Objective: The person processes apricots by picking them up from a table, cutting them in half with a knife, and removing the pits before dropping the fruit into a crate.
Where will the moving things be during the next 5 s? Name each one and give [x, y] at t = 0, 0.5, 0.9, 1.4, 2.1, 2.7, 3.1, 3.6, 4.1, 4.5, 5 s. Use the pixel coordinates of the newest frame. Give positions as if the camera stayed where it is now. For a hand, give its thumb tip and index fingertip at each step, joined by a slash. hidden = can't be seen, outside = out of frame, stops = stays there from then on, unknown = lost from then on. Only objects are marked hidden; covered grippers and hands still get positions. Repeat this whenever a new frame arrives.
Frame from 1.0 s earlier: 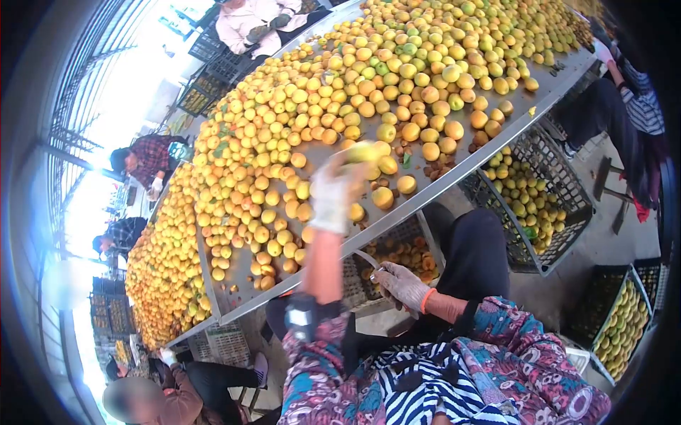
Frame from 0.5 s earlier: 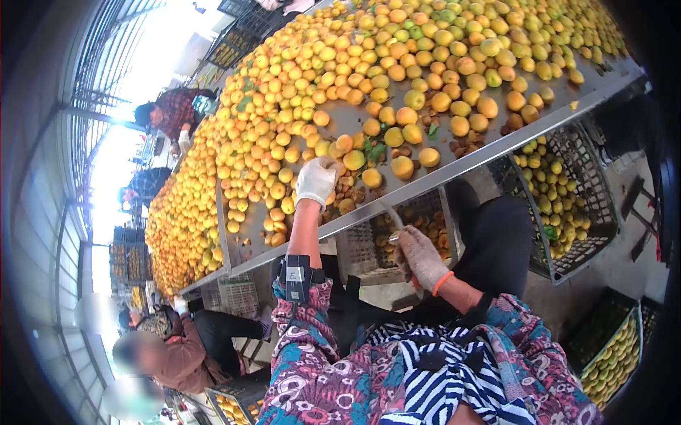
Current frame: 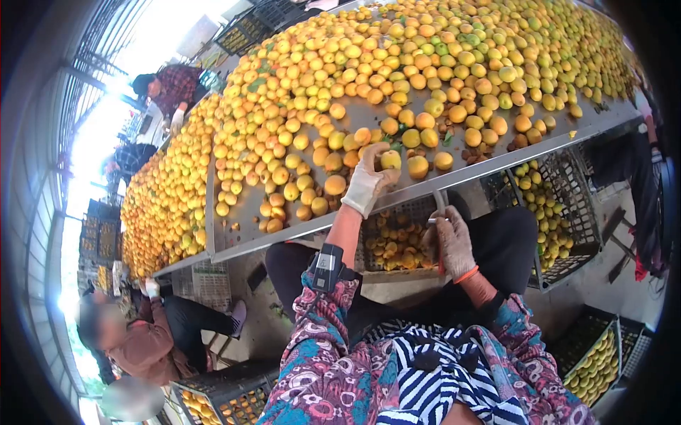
small paring knife: [441, 210] [361, 230] [349, 240] [354, 241] [355, 240] [372, 210] [367, 209] [362, 208] [346, 217] [351, 231] [376, 217]
yellow apricot: [390, 161] [327, 214] [311, 226] [313, 219] [316, 230] [336, 198] [357, 193] [350, 192] [350, 221] [344, 226] [364, 235]
left hand: [395, 172]/[389, 151] [345, 233]/[326, 188] [313, 243]/[310, 204] [333, 237]/[309, 191] [335, 238]/[309, 215] [316, 203]/[338, 170] [334, 188]/[362, 182] [348, 191]/[349, 177] [340, 219]/[353, 213] [337, 228]/[345, 212] [364, 235]/[364, 208]
right hand: [439, 219]/[433, 220] [364, 249]/[364, 241] [355, 261]/[357, 254] [360, 262]/[361, 255] [360, 270]/[365, 260] [371, 230]/[369, 201] [368, 221]/[374, 192] [365, 223]/[371, 209] [355, 240]/[355, 224] [350, 249]/[355, 228] [359, 242]/[362, 224]

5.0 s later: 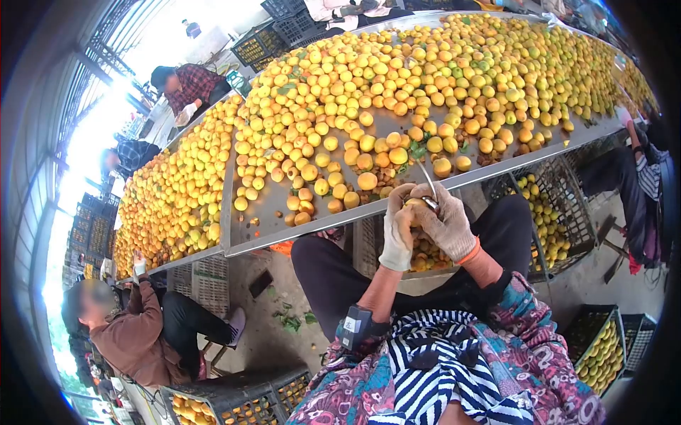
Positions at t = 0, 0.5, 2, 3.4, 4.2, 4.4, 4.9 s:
small paring knife: [431, 188] [451, 182] [428, 139] [406, 221] [447, 145] [452, 169] [453, 181]
yellow apricot: [415, 209] [398, 214] [399, 222] [389, 231] [401, 233] hidden hidden
left hand: [417, 206]/[414, 187] [405, 222]/[399, 197] [384, 205]/[395, 207] [377, 221]/[381, 191] [390, 221]/[399, 223] [408, 214]/[405, 212] [376, 180]/[362, 172]
right hand: [416, 211]/[417, 195] [433, 194]/[431, 191] [406, 151]/[403, 142] [392, 235]/[389, 216] [433, 149]/[437, 142] [445, 172]/[446, 170] [456, 186]/[449, 197]

